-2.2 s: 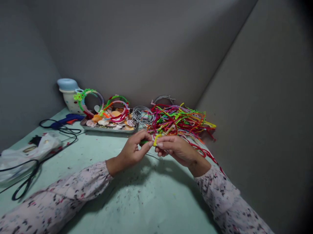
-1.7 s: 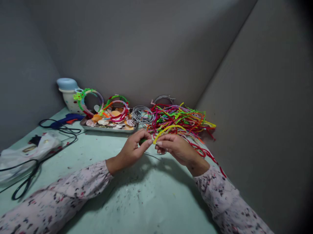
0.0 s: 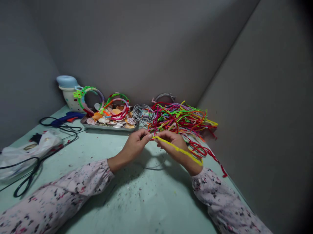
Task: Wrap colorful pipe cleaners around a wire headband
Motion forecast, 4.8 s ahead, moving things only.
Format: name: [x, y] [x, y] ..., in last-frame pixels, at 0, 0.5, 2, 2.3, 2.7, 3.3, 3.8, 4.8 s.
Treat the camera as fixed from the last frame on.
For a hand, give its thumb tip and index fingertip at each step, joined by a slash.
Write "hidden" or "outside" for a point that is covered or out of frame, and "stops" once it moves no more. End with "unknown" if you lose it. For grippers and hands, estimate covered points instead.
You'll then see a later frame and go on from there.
partly wrapped wire headband: [152, 138] [152, 139] [152, 139] [153, 140] [153, 140] [152, 146] [153, 145] [152, 142]
yellow pipe cleaner: [178, 149] [164, 166] [162, 162] [161, 163] [161, 162] [161, 168] [160, 166] [161, 153]
left hand: [152, 135]/[150, 140] [152, 136]/[148, 142] [155, 138]/[149, 144] [155, 139]/[150, 144] [155, 140]/[151, 144] [152, 144]/[150, 149] [150, 143]/[150, 147] [151, 142]/[149, 147]
right hand: [156, 139]/[155, 139] [158, 141]/[153, 141] [155, 144]/[155, 142] [156, 144]/[155, 143] [156, 143]/[155, 143] [154, 148]/[154, 148] [157, 144]/[153, 144] [157, 142]/[155, 139]

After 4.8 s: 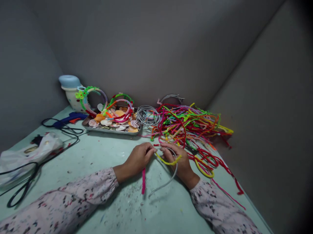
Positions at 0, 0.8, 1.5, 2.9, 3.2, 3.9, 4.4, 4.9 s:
partly wrapped wire headband: [157, 149] [159, 148] [159, 149] [160, 152] [160, 153] [156, 158] [155, 158] [157, 147]
yellow pipe cleaner: [167, 163] [175, 165] [171, 169] [174, 176] [173, 176] [158, 155] [156, 157] [165, 144]
left hand: [156, 149]/[154, 155] [157, 154]/[157, 154] [155, 153]/[155, 155] [154, 154]/[156, 155] [154, 155]/[155, 155] [154, 156]/[156, 158] [152, 159]/[154, 161] [153, 148]/[153, 148]
right hand: [163, 149]/[160, 146] [167, 146]/[164, 144] [159, 152]/[157, 150] [161, 154]/[158, 153] [160, 155]/[158, 155] [161, 156]/[156, 154] [160, 159]/[156, 158] [173, 144]/[171, 144]

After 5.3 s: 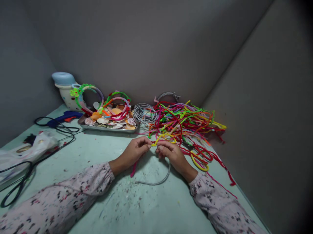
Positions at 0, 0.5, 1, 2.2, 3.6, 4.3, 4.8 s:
yellow pipe cleaner: [163, 135] [167, 135] [171, 139] [173, 143] [172, 161] [163, 167] [167, 166]
right hand: [159, 147]/[156, 145] [159, 149]/[158, 149] [158, 148]/[157, 149] [157, 149]/[155, 147] [158, 151]/[155, 151] [159, 152]/[154, 152] [158, 147]/[157, 151]

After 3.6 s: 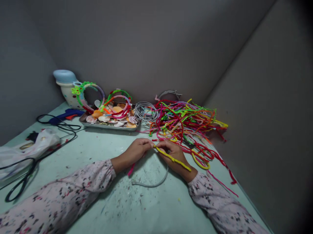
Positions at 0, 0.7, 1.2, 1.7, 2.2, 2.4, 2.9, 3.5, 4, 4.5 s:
yellow pipe cleaner: [173, 159] [164, 165] [168, 164] [165, 166] [164, 168] [164, 168] [164, 168] [165, 169] [166, 171] [167, 171]

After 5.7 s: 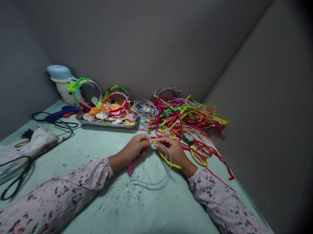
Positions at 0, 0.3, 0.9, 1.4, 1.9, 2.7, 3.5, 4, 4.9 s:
yellow pipe cleaner: [166, 160] [166, 160] [156, 147] [155, 147] [159, 134] [171, 134] [175, 143] [174, 140] [170, 155]
right hand: [155, 146]/[154, 143] [156, 146]/[154, 144] [158, 149]/[154, 147] [159, 149]/[154, 148] [164, 138]/[162, 138] [159, 141]/[158, 145] [158, 146]/[155, 145] [158, 145]/[154, 143] [158, 146]/[154, 146]

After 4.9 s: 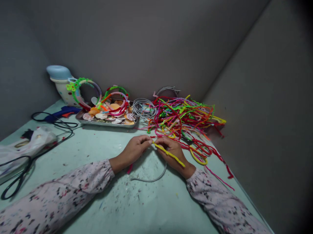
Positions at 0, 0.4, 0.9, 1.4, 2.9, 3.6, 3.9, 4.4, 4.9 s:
yellow pipe cleaner: [170, 154] [162, 160] [169, 159] [164, 161] [153, 147] [154, 145] [163, 159] [166, 156] [168, 157]

